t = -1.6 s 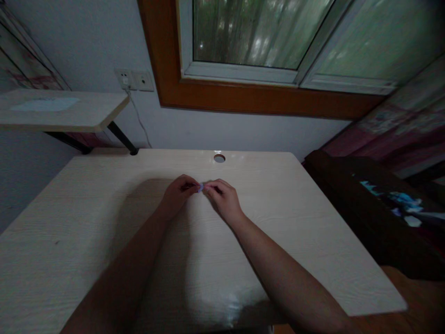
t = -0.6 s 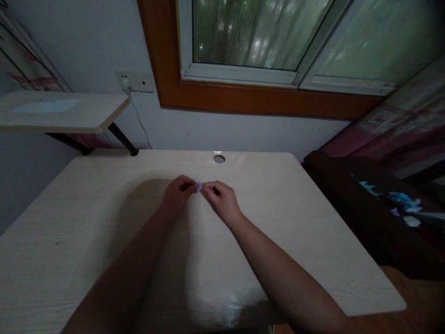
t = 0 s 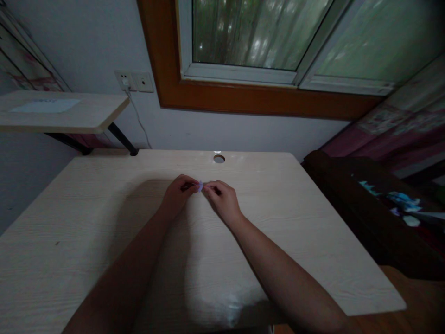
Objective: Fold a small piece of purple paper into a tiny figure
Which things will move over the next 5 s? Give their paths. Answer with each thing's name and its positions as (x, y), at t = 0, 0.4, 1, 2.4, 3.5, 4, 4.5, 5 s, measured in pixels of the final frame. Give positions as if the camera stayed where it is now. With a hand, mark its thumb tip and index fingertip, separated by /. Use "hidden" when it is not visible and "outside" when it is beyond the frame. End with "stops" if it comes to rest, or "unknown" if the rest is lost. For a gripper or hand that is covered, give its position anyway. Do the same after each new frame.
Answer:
small purple origami crane: (200, 186) (202, 184) (207, 177) (208, 172) (202, 177) (199, 181) (201, 179) (204, 177)
left hand: (199, 187)/(197, 184) (196, 185)/(194, 177) (188, 180)/(187, 175) (183, 178)/(182, 174) stops
right hand: (206, 188)/(203, 188) (208, 186)/(205, 185) (215, 181)/(211, 181) (217, 179)/(214, 179) (214, 186)/(209, 183) (209, 192)/(206, 190) (208, 193)/(207, 195) (213, 186)/(210, 187)

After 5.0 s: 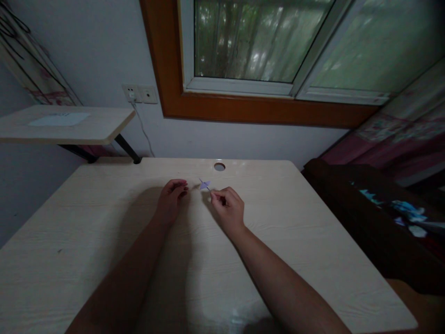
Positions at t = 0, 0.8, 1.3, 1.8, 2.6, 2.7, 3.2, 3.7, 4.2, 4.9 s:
small purple origami crane: (205, 186) (198, 190) (199, 190) (199, 191) (198, 192) (199, 191) (200, 191) (202, 187) (212, 187) (258, 202)
left hand: (185, 186)/(184, 184) (197, 194)/(194, 185) (198, 195)/(195, 186) (200, 198)/(199, 186) (200, 198)/(199, 188) (200, 198)/(199, 188) (201, 198)/(197, 183) (187, 188)/(184, 179) stops
right hand: (213, 195)/(211, 196) (206, 201)/(203, 202) (208, 195)/(207, 195) (209, 195)/(208, 196) (209, 195)/(207, 195) (209, 195)/(207, 196) (210, 193)/(208, 193) (212, 193)/(209, 192) (220, 193)/(219, 195) (259, 212)/(260, 211)

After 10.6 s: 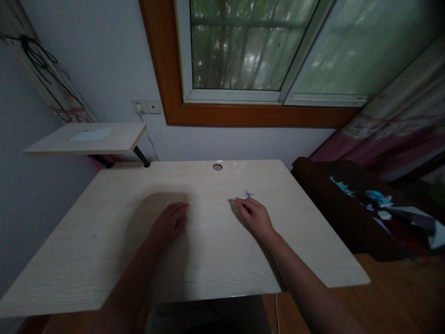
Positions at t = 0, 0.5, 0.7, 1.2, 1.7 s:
right hand: (240, 205)/(234, 201) (249, 198)/(249, 193) (248, 198)/(251, 192) (247, 199)/(250, 191) (252, 199)/(251, 191)

